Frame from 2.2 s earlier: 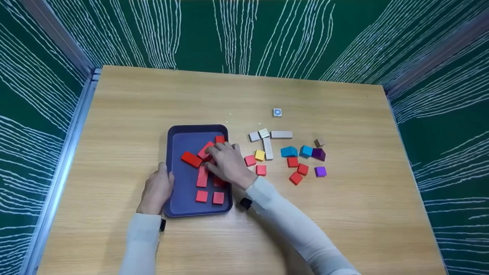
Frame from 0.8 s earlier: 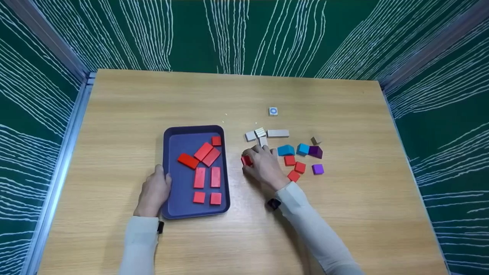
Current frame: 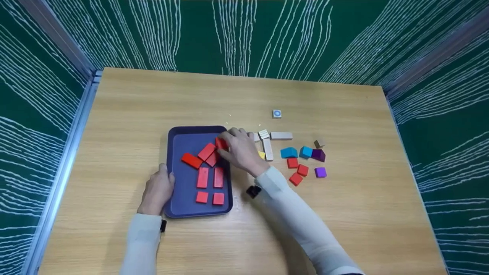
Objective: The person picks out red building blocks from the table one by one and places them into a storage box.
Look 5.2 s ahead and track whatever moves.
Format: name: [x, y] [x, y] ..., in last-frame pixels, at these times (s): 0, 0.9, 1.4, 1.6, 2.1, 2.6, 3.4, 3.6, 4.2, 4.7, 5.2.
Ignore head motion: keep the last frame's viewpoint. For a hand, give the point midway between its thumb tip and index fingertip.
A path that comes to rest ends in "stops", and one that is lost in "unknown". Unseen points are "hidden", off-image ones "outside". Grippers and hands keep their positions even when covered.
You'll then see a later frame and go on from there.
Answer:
red cube block: [222, 144] [204, 147] [195, 148] stops
red cube block: [293, 163] [293, 163] [293, 163] [293, 163] [293, 163] [292, 163] [281, 162] [261, 165] [197, 197] [190, 206] [192, 207]
right hand: [228, 142] [201, 149] [207, 144] [220, 143] [267, 148] [300, 157] [289, 162] [270, 165] [208, 196] [199, 205] [200, 204]

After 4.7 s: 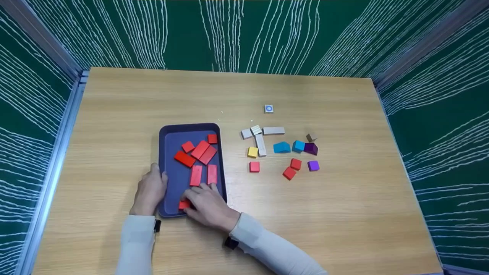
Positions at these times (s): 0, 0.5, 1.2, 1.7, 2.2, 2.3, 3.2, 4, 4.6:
red cube block: [254, 167] [254, 167] [254, 167] [254, 167] [253, 165] [251, 164] [182, 184] stops
right hand: [193, 203] [194, 202] [244, 166] [264, 163] [265, 163] [262, 162] [193, 181] [202, 179] [275, 156]

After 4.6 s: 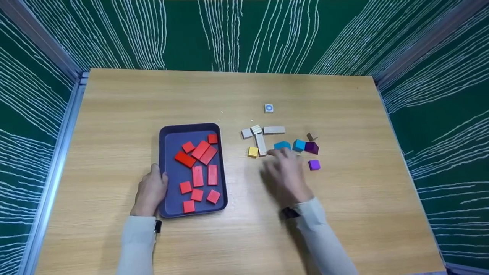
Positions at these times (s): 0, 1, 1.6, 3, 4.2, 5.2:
red cube block: hidden [295, 160] [232, 153] [184, 177] stops
red cube block: [290, 173] [290, 173] [290, 173] [290, 173] [290, 172] [229, 138]
right hand: [276, 156] [306, 157] [241, 151] [197, 168] [296, 165] [237, 134]

